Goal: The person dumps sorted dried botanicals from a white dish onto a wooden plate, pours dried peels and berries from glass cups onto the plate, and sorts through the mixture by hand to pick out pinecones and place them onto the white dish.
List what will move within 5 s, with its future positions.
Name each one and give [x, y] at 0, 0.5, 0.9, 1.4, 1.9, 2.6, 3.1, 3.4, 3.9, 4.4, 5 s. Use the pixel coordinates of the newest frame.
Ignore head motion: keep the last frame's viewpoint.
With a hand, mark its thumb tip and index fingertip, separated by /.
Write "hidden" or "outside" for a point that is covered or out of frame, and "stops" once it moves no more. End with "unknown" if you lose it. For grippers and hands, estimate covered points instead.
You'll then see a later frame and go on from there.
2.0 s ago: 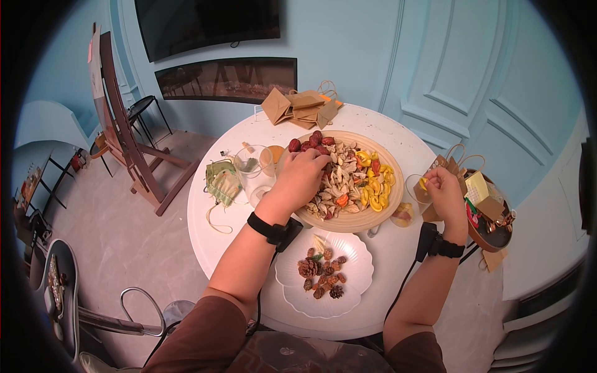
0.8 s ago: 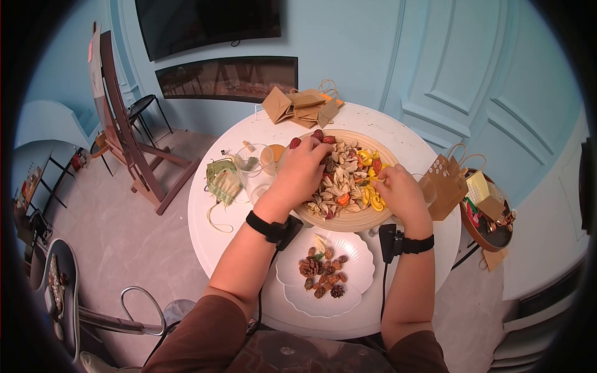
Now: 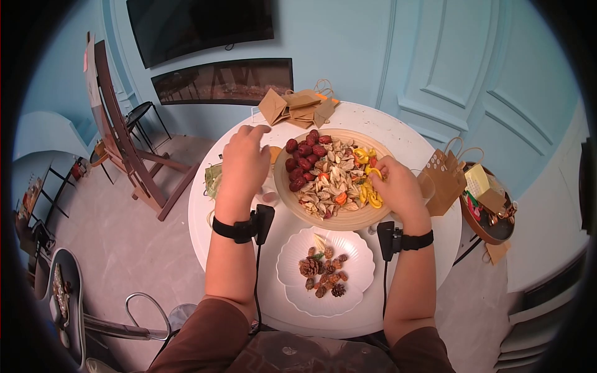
yellow dried peel: [375, 173] [426, 170] hidden hidden hidden hidden hidden hidden hidden hidden hidden
small brown pinecone: hidden hidden hidden hidden hidden [323, 217] [331, 249] stops
dried red date: hidden hidden hidden hidden hidden hidden hidden hidden [303, 181] [280, 152] hidden
yellow dried peel: hidden hidden hidden hidden hidden hidden hidden hidden [378, 189] [381, 187] [389, 179]
left hand: [263, 148]/[265, 132] [318, 166]/[324, 160] [321, 170]/[326, 159] [322, 171]/[327, 160] [323, 169]/[325, 157] [329, 219]/[333, 209] [308, 195]/[310, 182] [303, 189]/[304, 175] [305, 188]/[303, 177] [280, 158]/[282, 147] [260, 158]/[258, 147]
right hand: [375, 176]/[380, 172] [423, 172]/[426, 167] [424, 182]/[427, 176] [394, 181]/[400, 175] [382, 186]/[386, 178] [383, 182]/[381, 173] [372, 203]/[378, 182] [374, 199]/[377, 183] [379, 195]/[380, 188] [381, 188]/[384, 189] [387, 181]/[388, 180]

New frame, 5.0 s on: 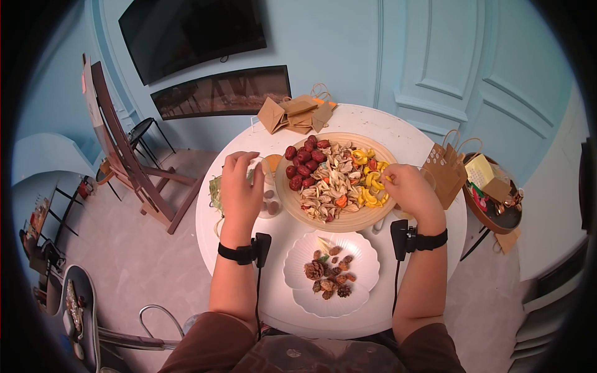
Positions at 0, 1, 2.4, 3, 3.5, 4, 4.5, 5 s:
yellow dried peel: [387, 178] [422, 176] hidden hidden hidden hidden hidden hidden
dried red date: hidden hidden [301, 183] [300, 176] [241, 161] hidden hidden hidden
pale yellow dried peel: hidden hidden [376, 178] [377, 170] [412, 164] [427, 174] hidden hidden
left hand: [259, 168]/[256, 157] [297, 186]/[300, 176] [302, 192]/[304, 176] [298, 185]/[304, 169] [244, 166]/[246, 155] [246, 167]/[248, 157] [299, 182]/[303, 172] [299, 191]/[305, 177]
right hand: [385, 180]/[387, 179] [428, 174]/[431, 174] [381, 183]/[375, 171] [381, 170]/[382, 165] [417, 160]/[414, 153] [434, 166]/[431, 162] [424, 167]/[424, 163] [375, 206]/[378, 190]

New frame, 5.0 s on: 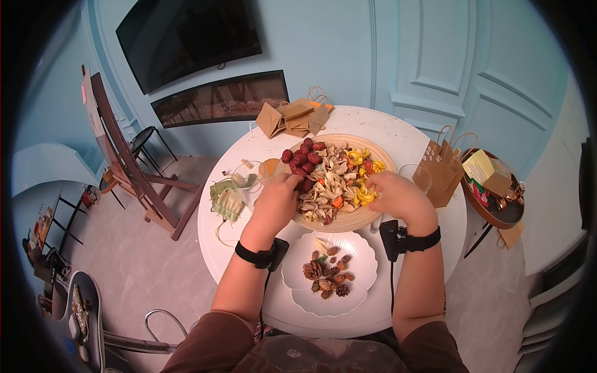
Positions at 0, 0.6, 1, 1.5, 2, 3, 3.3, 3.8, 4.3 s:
dried red date: [297, 185] [282, 170] [239, 167] hidden hidden hidden hidden hidden hidden
yellow dried peel: hidden [366, 191] [373, 182] [380, 168] [418, 177] hidden hidden hidden hidden
dried red date: [306, 186] [306, 186] [306, 186] [306, 186] [302, 184] [253, 161] hidden hidden hidden
left hand: [295, 193]/[301, 179] [282, 178]/[283, 165] [240, 172]/[239, 161] [252, 172]/[252, 161] [301, 184]/[300, 177] [260, 166]/[258, 157] [245, 167]/[244, 159] [288, 172]/[292, 161] [299, 182]/[304, 169]
right hand: [370, 205]/[372, 189] [369, 196]/[370, 188] [374, 188]/[376, 181] [379, 177]/[383, 169] [420, 170]/[426, 167] [372, 199]/[370, 185] [375, 199]/[371, 190] [368, 199]/[368, 191] [367, 199]/[369, 194]

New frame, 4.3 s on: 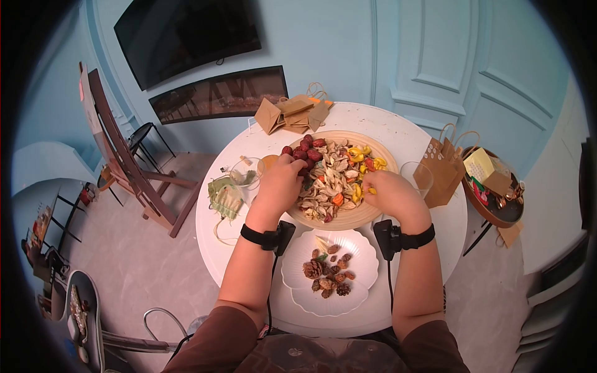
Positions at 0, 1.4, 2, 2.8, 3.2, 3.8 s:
dried red date: [302, 173] [249, 157] hidden hidden hidden hidden
yellow dried peel: [371, 190] [390, 180] hidden hidden hidden hidden
left hand: [300, 179]/[304, 166] [250, 160]/[250, 152] [253, 161]/[251, 149] [319, 139]/[313, 129] [319, 147]/[317, 138] [311, 169]/[311, 154]
right hand: [369, 197]/[371, 191] [392, 181]/[396, 172] [381, 186]/[385, 184] [427, 175]/[431, 176] [404, 168]/[407, 161] [384, 179]/[377, 169]

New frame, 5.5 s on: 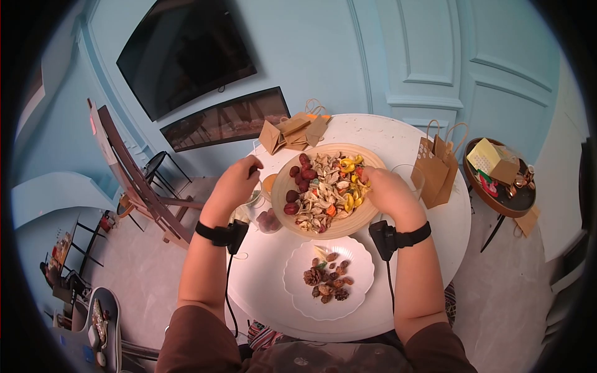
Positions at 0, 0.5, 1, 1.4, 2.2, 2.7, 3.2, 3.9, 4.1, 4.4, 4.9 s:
dried red date: [253, 170] [249, 193] hidden hidden hidden hidden hidden hidden hidden hidden hidden
yellow dried peel: [366, 186] [397, 176] hidden hidden hidden hidden hidden hidden hidden hidden hidden
red-orange dried peel: [359, 173] [359, 173] [359, 173] [359, 173] [360, 172] [365, 168] [403, 156] hidden hidden hidden hidden
dried red dates: [291, 202] [291, 202] [291, 202] [292, 201] [297, 195] [295, 191] [295, 186] [241, 175] [238, 184] hidden hidden
left hand: [259, 173]/[258, 167] [251, 186]/[244, 179] [251, 184]/[245, 176] [288, 201]/[286, 191] [296, 201]/[287, 192] [299, 195]/[289, 187] [299, 190]/[290, 180] [250, 177]/[241, 167] [246, 181]/[237, 173] [248, 179]/[237, 171] [275, 169]/[271, 162]
right hand: [373, 188]/[368, 180] [401, 173]/[402, 170] [404, 172]/[407, 168] [370, 182]/[370, 175] [363, 184]/[364, 178] [366, 176]/[369, 172] [404, 166]/[406, 160] [413, 171]/[415, 159] [414, 170]/[415, 159] [413, 171]/[415, 161] [378, 172]/[379, 163]

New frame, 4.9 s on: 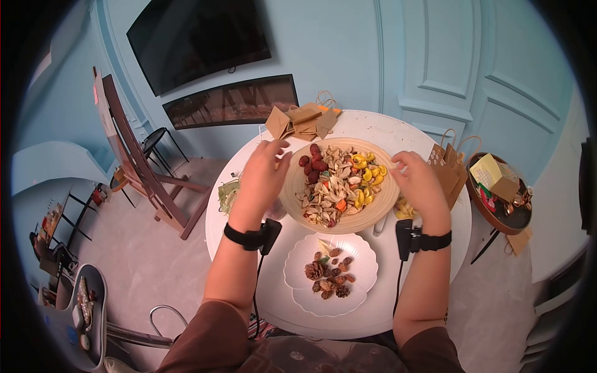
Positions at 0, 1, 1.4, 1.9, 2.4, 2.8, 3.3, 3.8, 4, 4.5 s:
dried red dates: hidden hidden hidden [317, 168] [318, 165] [307, 149] [250, 165] hidden hidden hidden
yellow dried peel: hidden hidden hidden [369, 177] [371, 175] [371, 177] [374, 171] [425, 163] [423, 170] hidden
left hand: [290, 156]/[286, 148] [317, 160]/[306, 158] [322, 173]/[308, 169] [320, 177]/[310, 165] [319, 178]/[318, 165] [315, 158]/[308, 151] [259, 170]/[252, 166] [260, 172]/[253, 167] [261, 171]/[256, 165] [315, 160]/[316, 155]
right hand: [394, 172]/[395, 163] [372, 186]/[373, 176] [372, 185]/[375, 177] [372, 183]/[372, 171] [375, 180]/[374, 170] [377, 181]/[375, 172] [376, 178]/[379, 166] [421, 166]/[424, 158] [426, 171]/[428, 163] [390, 177]/[390, 169]

